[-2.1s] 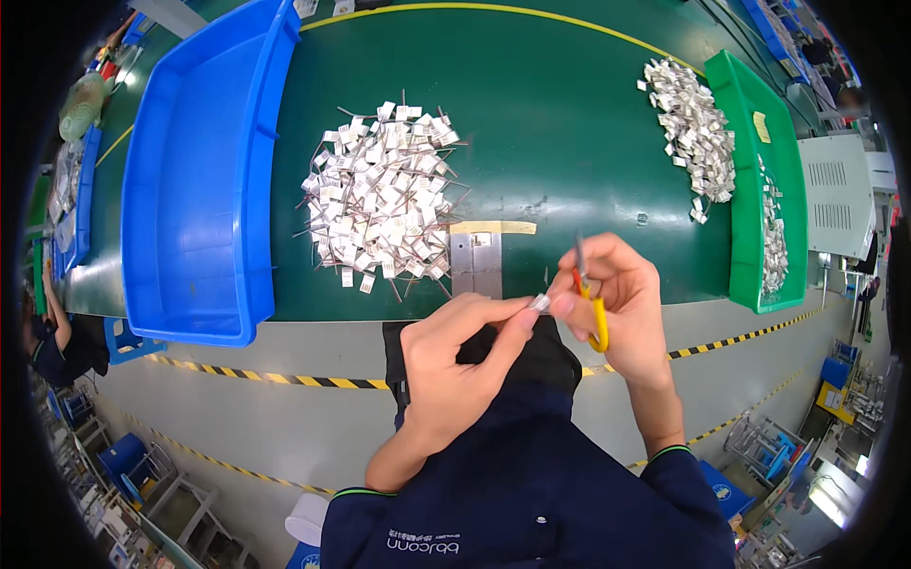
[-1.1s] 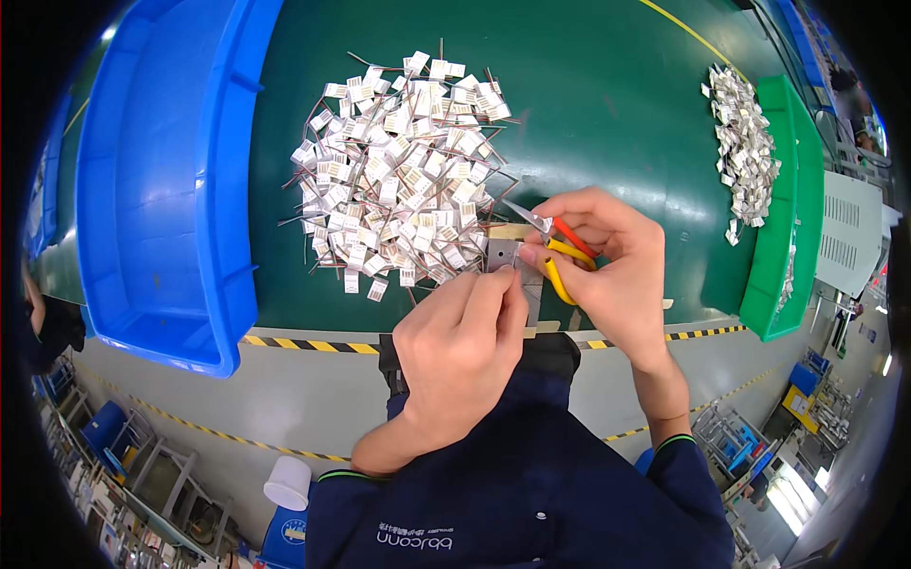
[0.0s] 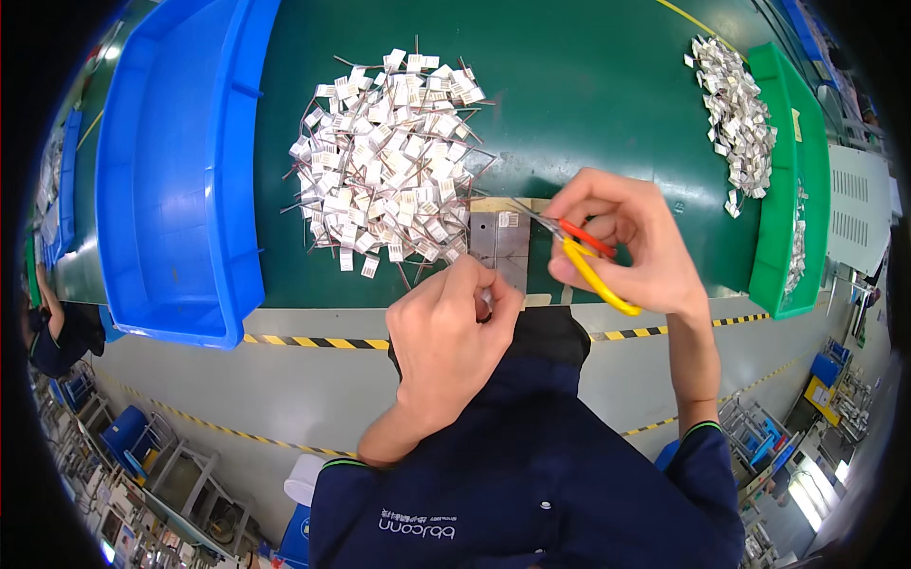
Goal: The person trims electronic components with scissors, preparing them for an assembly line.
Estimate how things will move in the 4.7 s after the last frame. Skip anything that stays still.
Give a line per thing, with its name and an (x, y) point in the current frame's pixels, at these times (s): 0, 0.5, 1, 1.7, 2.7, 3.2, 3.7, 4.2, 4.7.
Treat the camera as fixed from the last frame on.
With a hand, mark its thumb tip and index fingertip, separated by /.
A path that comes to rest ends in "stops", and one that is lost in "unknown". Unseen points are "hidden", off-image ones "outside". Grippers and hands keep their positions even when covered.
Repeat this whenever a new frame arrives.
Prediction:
scissors with yellow and red handles: (576, 245) (574, 278) (569, 274) (582, 273) (554, 292) (554, 288) (552, 322) (580, 298) (580, 304)
white connector with short wires: (487, 296) (488, 300) (492, 303) (514, 293) (526, 329) (534, 330) (524, 360) (529, 313) (530, 303)
left hand: (493, 283)/(483, 292) (499, 282)/(484, 296) (499, 284)/(487, 298) (507, 296)/(488, 293) (525, 343)/(518, 327) (532, 335)/(524, 323) (466, 287)/(461, 285) (519, 328)/(515, 309) (516, 319)/(510, 302)
right hand: (555, 263)/(558, 228) (566, 273)/(559, 266) (559, 271)/(552, 266) (560, 291)/(555, 262) (538, 324)/(524, 270) (545, 315)/(522, 273) (532, 352)/(521, 299) (544, 313)/(560, 260) (539, 316)/(566, 260)

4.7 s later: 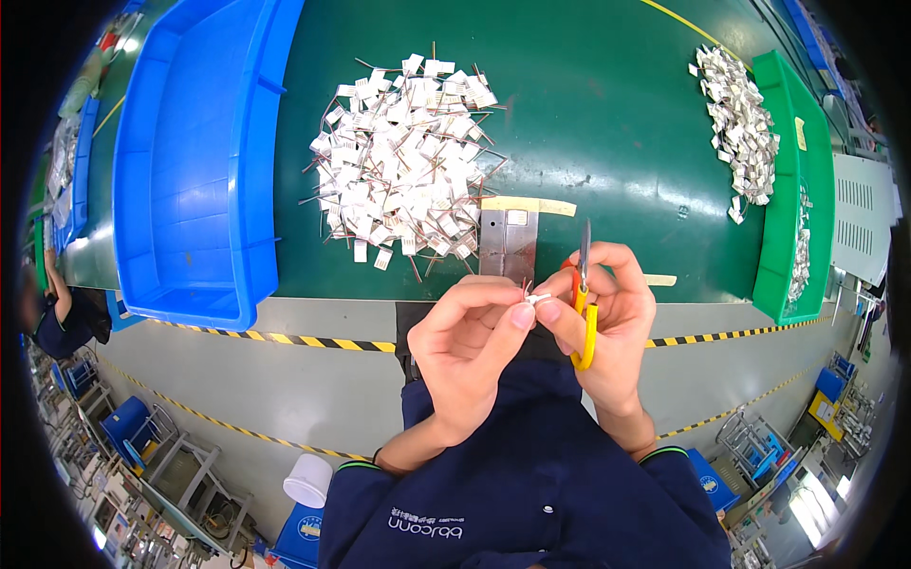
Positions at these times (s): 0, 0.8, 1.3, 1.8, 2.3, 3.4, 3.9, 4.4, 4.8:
scissors with yellow and red handles: (584, 299) (572, 311) (569, 317) (602, 327) (593, 331) (590, 330) (587, 327) (585, 326) (579, 326)
white connector with short wires: (535, 297) (530, 302) (531, 312) (526, 338) hidden (519, 313) (517, 310) (512, 307) (505, 306)
left hand: (522, 313)/(516, 296) (515, 295)/(515, 285) (515, 297)/(514, 292) (524, 314)/(511, 321) unknown
right hand: (544, 310)/(571, 257) (530, 316)/(563, 269) (527, 324)/(560, 275) (584, 348)/(578, 303) (577, 337)/(566, 322) (581, 335)/(564, 318) (578, 333)/(563, 315) (570, 332)/(563, 317) (565, 334)/(561, 319)

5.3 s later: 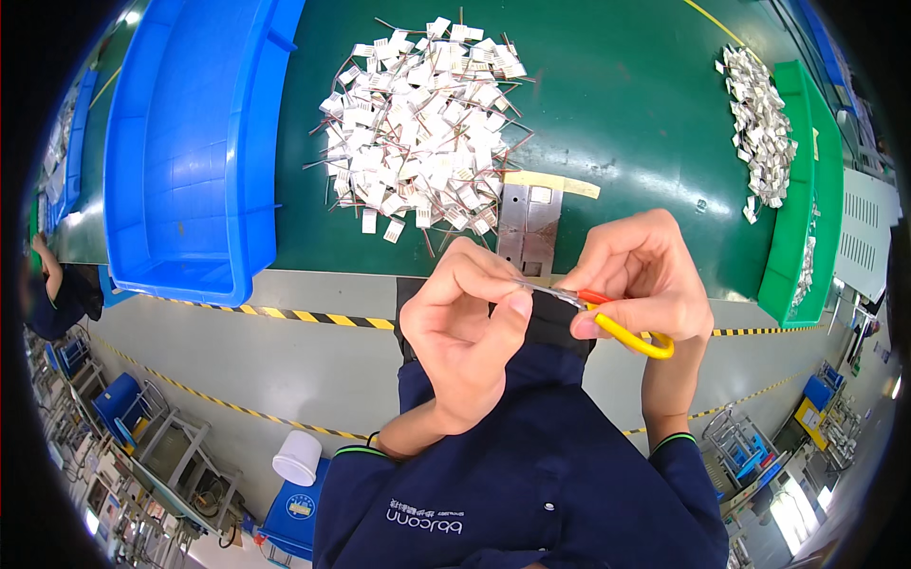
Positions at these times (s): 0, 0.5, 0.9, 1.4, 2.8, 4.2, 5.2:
scissors with yellow and red handles: (596, 312) (580, 275) (607, 276) (609, 285) (618, 271) (602, 260) (598, 291)
white connector with short wires: (521, 287) (536, 289) (546, 282) (554, 286) hidden hidden hidden
white connector with short wires: (539, 195) (539, 195) (539, 195) (539, 195) (539, 195) (544, 260) (550, 270)
left hand: (529, 297)/(511, 303) (521, 284)/(518, 281) (533, 290)/(531, 269) (537, 292)/(536, 272) (511, 240)/(510, 226) (533, 279)/(530, 253) (539, 272)/(538, 258)
right hand: (589, 313)/(576, 297) (544, 310)/(563, 235) (560, 294)/(580, 233) (557, 301)/(592, 239) (584, 271)/(602, 231) (558, 271)/(584, 217) (552, 298)/(583, 243)

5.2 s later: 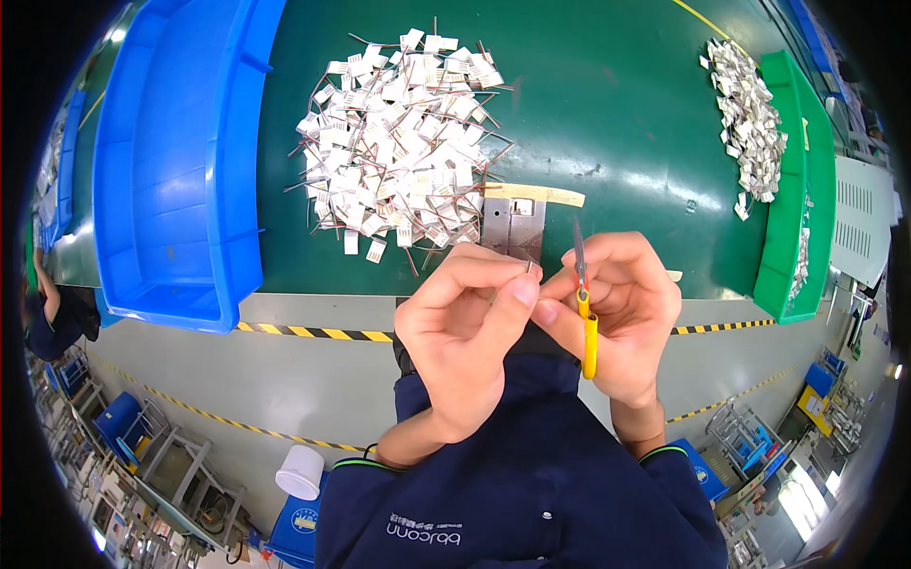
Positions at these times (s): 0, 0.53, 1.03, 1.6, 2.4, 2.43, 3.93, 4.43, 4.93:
scissors with yellow and red handles: (585, 303) (579, 322) (611, 337) (603, 332) (604, 300) (605, 296) (751, 182) (786, 209) (670, 252)
white connector with short wires: (534, 284) (531, 330) (543, 351) (537, 345) (526, 332) (526, 331) (396, 270) (411, 248) (460, 267)
left hand: (523, 287)/(521, 273) (521, 305)/(514, 304) (537, 322)/(530, 325) (535, 320)/(526, 320) (527, 306)/(516, 307) (527, 305)/(516, 307) (371, 259)/(374, 263) (389, 235)/(384, 220) (438, 239)/(441, 224)
right hand: (538, 312)/(568, 255) (557, 345)/(564, 286) (600, 340)/(582, 325) (593, 336)/(581, 317) (591, 310)/(580, 288) (591, 308)/(580, 286) (746, 168)/(766, 153) (773, 185)/(792, 175) (641, 251)/(667, 188)

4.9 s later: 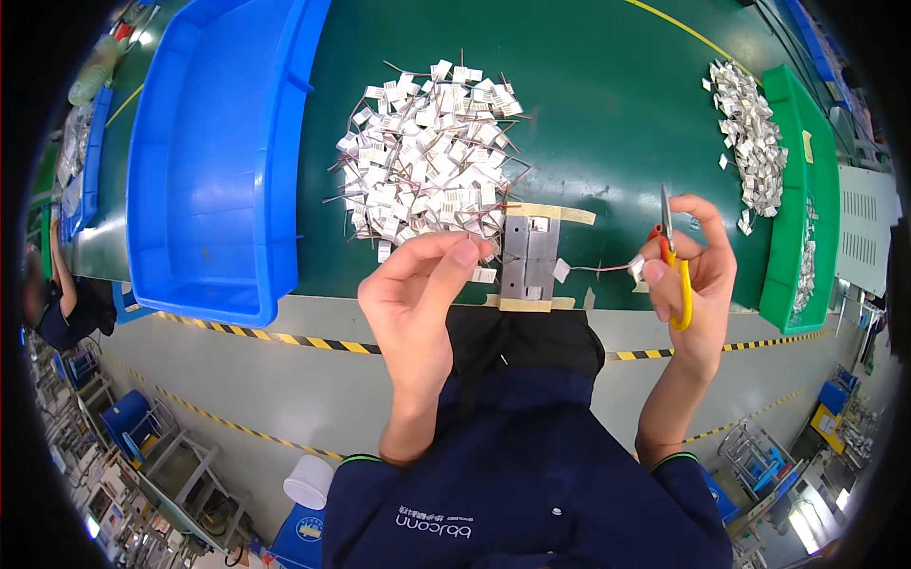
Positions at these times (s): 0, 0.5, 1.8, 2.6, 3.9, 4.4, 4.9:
scissors with yellow and red handles: (672, 263) (601, 260) (559, 205) (602, 280) (608, 278) (587, 303) (602, 294)
wired component with white connector ends: (598, 269) (563, 278) (524, 254) (522, 294) (540, 284) (541, 295) (555, 298)
left hand: (464, 250)/(466, 237) (550, 302)/(549, 277) (513, 276)/(512, 275) (523, 288)/(514, 295) (533, 293)/(524, 296) (538, 298)/(528, 293) (543, 312)/(542, 298)
right hand: (644, 262)/(668, 204) (579, 275)/(594, 196) (547, 225)/(557, 155) (596, 276)/(584, 271) (599, 280)/(589, 272) (554, 318)/(571, 264) (575, 301)/(602, 249)

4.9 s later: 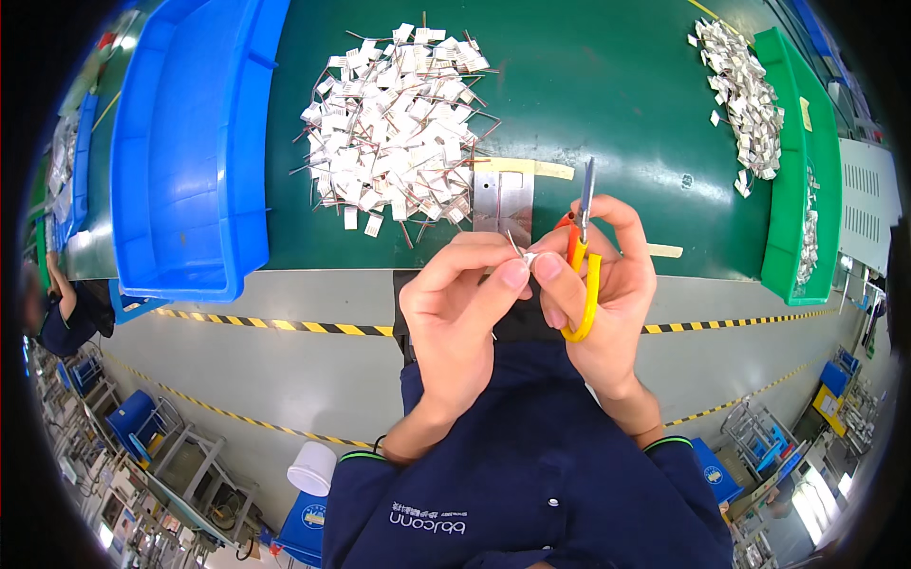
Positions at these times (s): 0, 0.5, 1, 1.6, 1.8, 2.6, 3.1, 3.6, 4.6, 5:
scissors with yellow and red handles: (581, 253) (568, 272) (562, 282) (558, 311) (575, 300) (588, 292) (584, 299) (572, 306) (591, 327) (589, 326)
wired component with white connector ends: (528, 259) (531, 296) (529, 303) (524, 335) (527, 323) (534, 281) (531, 280) (526, 287) (518, 343) (517, 342)
left hand: (516, 275)/(513, 259) (518, 303)/(515, 292) (519, 309)/(517, 301) (510, 297)/(513, 292) (467, 261)/(473, 242) (522, 290)/(523, 272) (520, 285)/(521, 270) (516, 290)/(515, 279) (516, 317)/(509, 319) (519, 317)/(508, 318)
right hand: (549, 261)/(579, 204) (547, 286)/(553, 221) (541, 300)/(543, 230) (538, 327)/(537, 239) (539, 325)/(553, 233) (549, 291)/(611, 217) (542, 302)/(606, 233) (540, 311)/(588, 238) (580, 333)/(565, 315) (582, 333)/(565, 313)

